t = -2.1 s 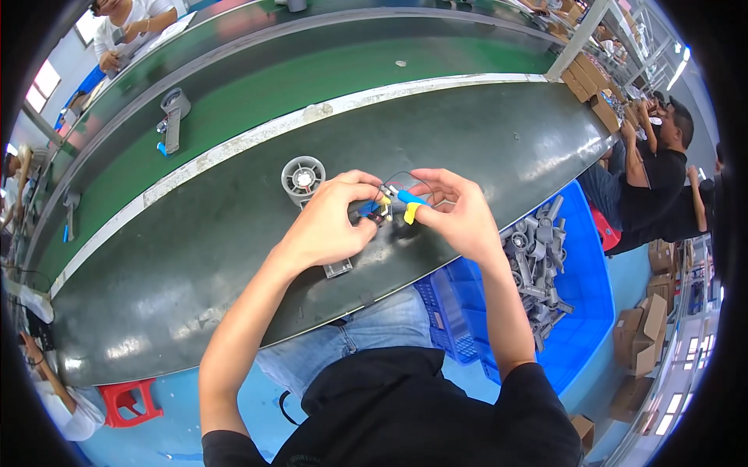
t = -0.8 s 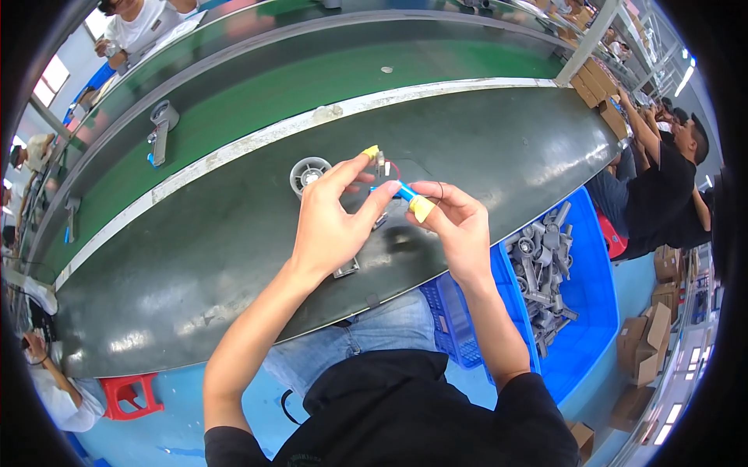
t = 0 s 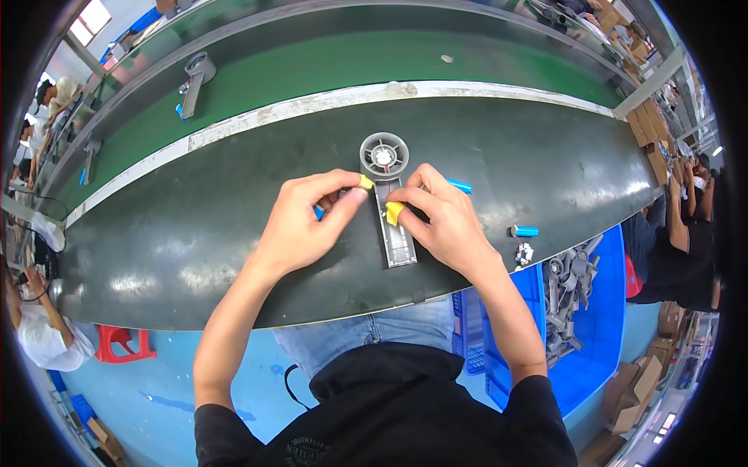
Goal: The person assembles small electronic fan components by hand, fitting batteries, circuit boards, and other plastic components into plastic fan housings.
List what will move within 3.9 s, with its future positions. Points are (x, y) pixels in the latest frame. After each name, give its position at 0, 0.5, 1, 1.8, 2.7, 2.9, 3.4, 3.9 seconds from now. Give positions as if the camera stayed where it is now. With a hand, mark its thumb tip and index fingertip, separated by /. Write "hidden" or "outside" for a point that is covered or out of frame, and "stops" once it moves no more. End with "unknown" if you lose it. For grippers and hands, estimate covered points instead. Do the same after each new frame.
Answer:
blue battery with circuit board: (320, 210) (378, 218) (338, 192) (348, 240) (358, 237) (354, 239) stops
left hand: (360, 196)/(362, 185) (385, 222)/(380, 211) (361, 196)/(365, 190) (359, 227)/(366, 191) (357, 221)/(364, 203) stops
right hand: (402, 212)/(395, 198) (425, 210)/(413, 192) (394, 202)/(384, 185) (387, 211)/(383, 196) (388, 215)/(388, 199) stops

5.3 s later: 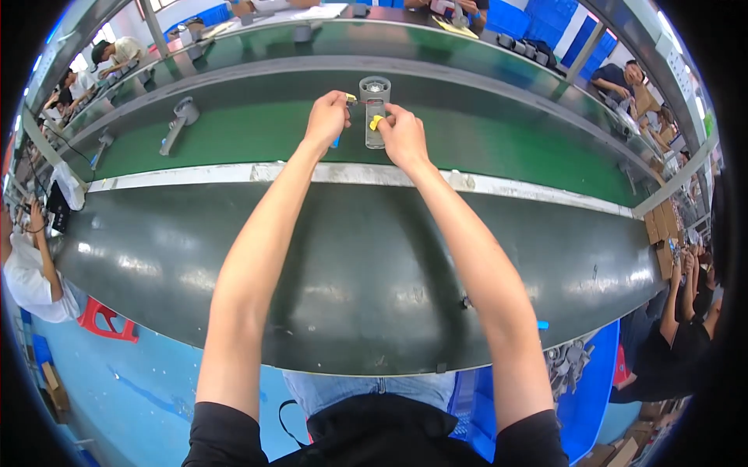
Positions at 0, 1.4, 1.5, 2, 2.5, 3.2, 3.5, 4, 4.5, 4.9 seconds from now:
gray plastic fan housing: (375, 111) (354, 117) stops
blue battery with circuit board: (337, 140) (311, 125) (278, 130) stops
blue battery with circuit board: (542, 325) (527, 310) (532, 300) (493, 298) (486, 298) (422, 294) (428, 294) (403, 300) (406, 267) (411, 269)
gray plastic fan housing: hidden hidden hidden hidden (556, 363) (456, 268) (460, 280) (460, 280) (460, 280) (450, 267)
left hand: (344, 98)/(353, 104) (335, 121)/(333, 110) (405, 167)/(401, 157) (475, 297)/(485, 286) (459, 297)/(457, 291) (410, 296)/(425, 275) (411, 300)/(426, 272) (414, 271)/(422, 252) (424, 267)/(424, 260) (428, 267)/(426, 261)
right hand: (380, 124)/(386, 109) (540, 298)/(539, 292) (549, 286)/(542, 282) (554, 374)/(557, 374) (555, 377)/(549, 380) (464, 296)/(464, 287) (441, 308)/(442, 278) (480, 281)/(473, 264) (455, 279)/(450, 270) (452, 280)/(448, 269)

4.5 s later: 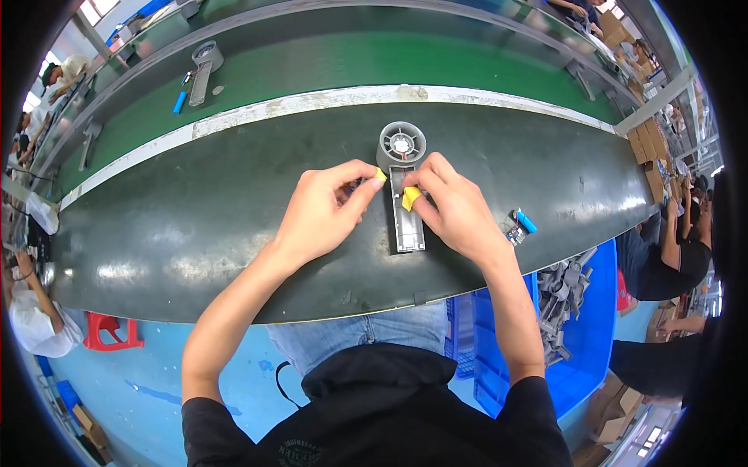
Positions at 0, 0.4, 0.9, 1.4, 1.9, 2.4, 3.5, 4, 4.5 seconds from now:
blue battery with circuit board: (349, 187) (356, 190) (370, 190) (349, 214) (349, 213) (389, 193) (381, 217) (380, 217) (340, 111)
gray plastic fan housing: (404, 184) (401, 180) (407, 190) (407, 190) (407, 190) (407, 190) (407, 190) (407, 190) (376, 109)
left hand: (375, 186)/(376, 180) (381, 186)/(378, 180) (389, 188)/(388, 181) (384, 194)/(386, 179) (379, 200)/(381, 184) (382, 202)/(387, 183) (380, 204)/(389, 187) (379, 205)/(391, 188) (344, 98)/(348, 90)
right hand: (416, 198)/(409, 188) (414, 199)/(407, 187) (407, 193)/(402, 179) (405, 200)/(407, 184) (409, 201)/(409, 184) (411, 201)/(410, 184) (406, 202)/(409, 186) (408, 202)/(410, 186) (389, 119)/(392, 102)

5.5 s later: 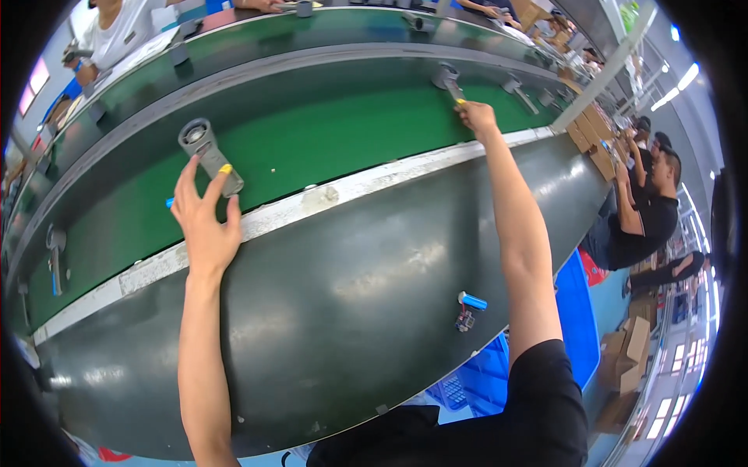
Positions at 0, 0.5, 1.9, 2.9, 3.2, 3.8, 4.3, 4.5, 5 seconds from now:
blue battery with circuit board: (472, 304) (472, 304) hidden (280, 336) (284, 334) (294, 359) (297, 365) stops
gray plastic fan housing: (450, 84) (359, 268) (331, 322) stops
left hand: (232, 200)/(228, 173) (348, 251)/(307, 192) (305, 348)/(311, 330) (296, 341)/(293, 336) (290, 337)/(290, 329) (293, 339)/(290, 325) (301, 345)/(303, 329) stops
right hand: (460, 100)/(458, 105) (420, 289)/(396, 277) (373, 347)/(357, 320) (318, 338)/(304, 326) (319, 332)/(308, 325) (326, 327)/(320, 319) (330, 329)/(321, 321) stops

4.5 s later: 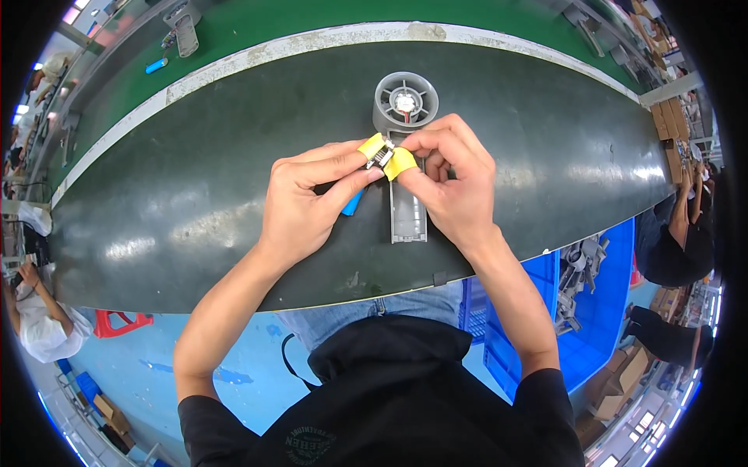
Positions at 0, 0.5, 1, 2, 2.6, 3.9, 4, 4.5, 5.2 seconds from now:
blue battery with circuit board: (354, 201) (353, 200) (350, 204) outside hidden outside stops
left hand: (371, 177)/(379, 153) (369, 175)/(377, 152) (366, 177)/(381, 153) outside outside (391, 106)/(389, 52) (400, 95)/(398, 43) (396, 82)/(392, 42) (405, 71)/(396, 44)
right hand: (407, 165)/(406, 148) (406, 164)/(407, 148) (405, 165)/(407, 152) outside (593, 149)/(597, 145) (454, 236)/(445, 250) (457, 235)/(448, 249) (481, 271)/(468, 279) (494, 280)/(485, 278)

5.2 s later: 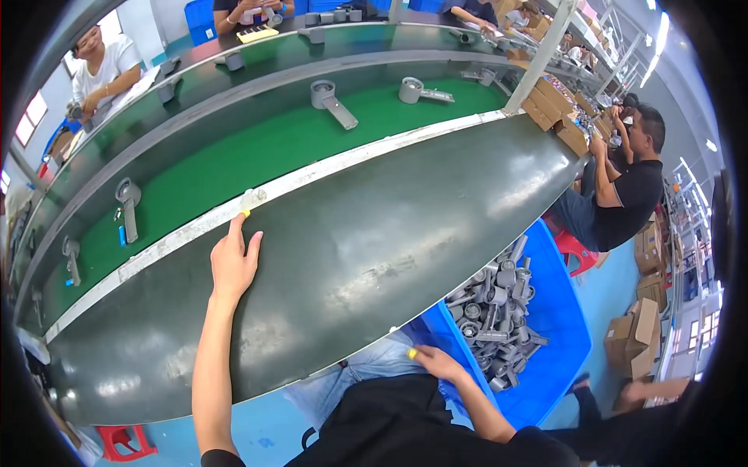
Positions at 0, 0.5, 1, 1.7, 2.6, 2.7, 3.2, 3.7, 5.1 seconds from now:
gray plastic fan housing: (332, 104) (332, 104) (320, 113) (394, 183) stops
gray plastic fan housing: (422, 92) (422, 92) (419, 94) (421, 169) stops
gray plastic fan housing: (479, 76) (479, 76) (479, 76) (479, 76) (457, 130) (450, 149) (449, 161) stops
gray plastic fan housing: hidden hidden hidden (469, 68) (469, 68) (469, 68) (469, 68) (472, 99) (467, 154)
left hand: (257, 235)/(245, 216) (323, 117)/(315, 133) (319, 128)/(316, 132) (358, 165)/(348, 168) (348, 162)/(347, 176) (348, 162)/(348, 179) (344, 168)/(345, 186) (348, 167)/(347, 184) (337, 171)/(341, 191)
right hand: (413, 352)/(411, 351) (445, 124)/(455, 110) (416, 121)/(428, 116) (460, 106)/(455, 114) (478, 157)/(467, 164) (471, 177)/(462, 184) (493, 98)/(495, 106) (502, 134)/(498, 137) (495, 91)/(493, 95)

